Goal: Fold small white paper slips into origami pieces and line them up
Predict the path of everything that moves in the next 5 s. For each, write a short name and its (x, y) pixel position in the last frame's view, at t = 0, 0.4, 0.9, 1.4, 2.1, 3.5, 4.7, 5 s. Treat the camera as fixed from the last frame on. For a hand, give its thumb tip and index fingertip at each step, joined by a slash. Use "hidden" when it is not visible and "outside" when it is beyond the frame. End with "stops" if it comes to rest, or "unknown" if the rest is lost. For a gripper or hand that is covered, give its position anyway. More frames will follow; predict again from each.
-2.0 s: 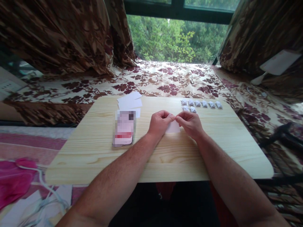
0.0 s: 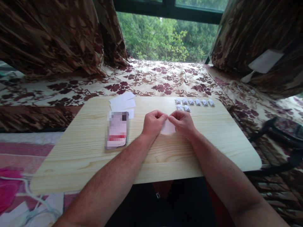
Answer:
small white folded paper slip: (168, 127) (169, 126) (169, 125) (170, 124) (171, 122) (168, 129) (169, 126) (170, 124)
right hand: (168, 117)/(172, 121) (169, 116)/(172, 120) (170, 115)/(173, 120) (171, 114)/(174, 118) (173, 113)/(175, 117) (168, 118)/(172, 123) (170, 116)/(174, 120) (171, 115)/(175, 118)

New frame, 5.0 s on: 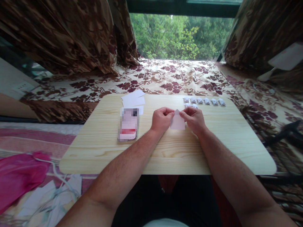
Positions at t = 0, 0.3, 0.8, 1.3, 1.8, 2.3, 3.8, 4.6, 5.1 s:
small white folded paper slip: (178, 122) (178, 122) (177, 126) (176, 115) (180, 113) (177, 107) (179, 109) (179, 109) (176, 109)
left hand: (175, 113)/(175, 113) (175, 113)/(175, 113) (177, 113)/(175, 116) (171, 108)/(170, 109) (178, 115)/(177, 114) (173, 109)/(171, 111) (179, 114)/(181, 114) (179, 113)/(180, 116) (174, 109)/(174, 114)
right hand: (179, 112)/(183, 116) (179, 113)/(183, 117) (176, 116)/(181, 120) (177, 115)/(180, 117) (180, 111)/(183, 112) (184, 111)/(182, 109) (179, 111)/(185, 113) (178, 112)/(184, 114) (181, 111)/(182, 114)

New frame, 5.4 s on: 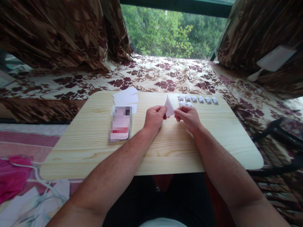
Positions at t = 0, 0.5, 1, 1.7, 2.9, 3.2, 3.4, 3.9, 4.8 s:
small white folded paper slip: (169, 107) (169, 107) (169, 108) (172, 111) (176, 117) (176, 117) (176, 117) (176, 117) (173, 114)
left hand: (167, 108)/(168, 112) (167, 106)/(168, 114) (168, 107)/(168, 115) (171, 109)/(170, 118) (174, 115)/(171, 123) (173, 115)/(169, 122) (173, 115)/(169, 122) (172, 116)/(169, 122) (170, 112)/(168, 120)
right hand: (174, 111)/(176, 114) (174, 110)/(176, 115) (174, 110)/(175, 114) (173, 109)/(176, 114) (180, 105)/(182, 108) (179, 105)/(180, 110) (179, 106)/(181, 110) (178, 105)/(179, 110) (174, 109)/(177, 116)

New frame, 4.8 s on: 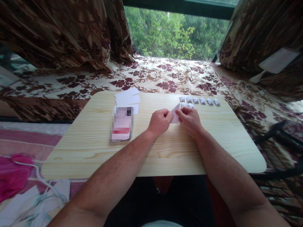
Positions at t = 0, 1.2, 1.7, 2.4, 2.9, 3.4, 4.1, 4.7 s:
small white folded paper slip: (175, 115) (170, 110) (171, 109) (173, 110) (175, 115) (175, 116) (178, 120) (176, 114)
left hand: (172, 113)/(169, 121) (167, 110)/(166, 117) (167, 109)/(166, 117) (171, 110)/(170, 117) (173, 112)/(171, 119) (174, 114)/(171, 121) (176, 118)/(173, 123) (172, 114)/(171, 118)
right hand: (175, 110)/(178, 117) (173, 113)/(175, 120) (172, 113)/(174, 123) (173, 112)/(173, 123) (176, 110)/(178, 121) (176, 109)/(180, 121) (180, 105)/(183, 118) (176, 111)/(178, 114)

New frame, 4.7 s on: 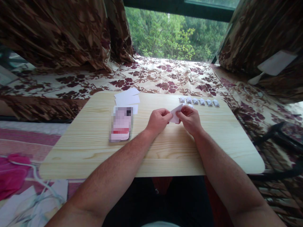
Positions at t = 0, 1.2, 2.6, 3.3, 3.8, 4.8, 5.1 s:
left hand: (172, 115)/(171, 119) (171, 113)/(171, 114) (170, 109)/(168, 111) (174, 111)/(169, 105) (174, 112)/(171, 111) stops

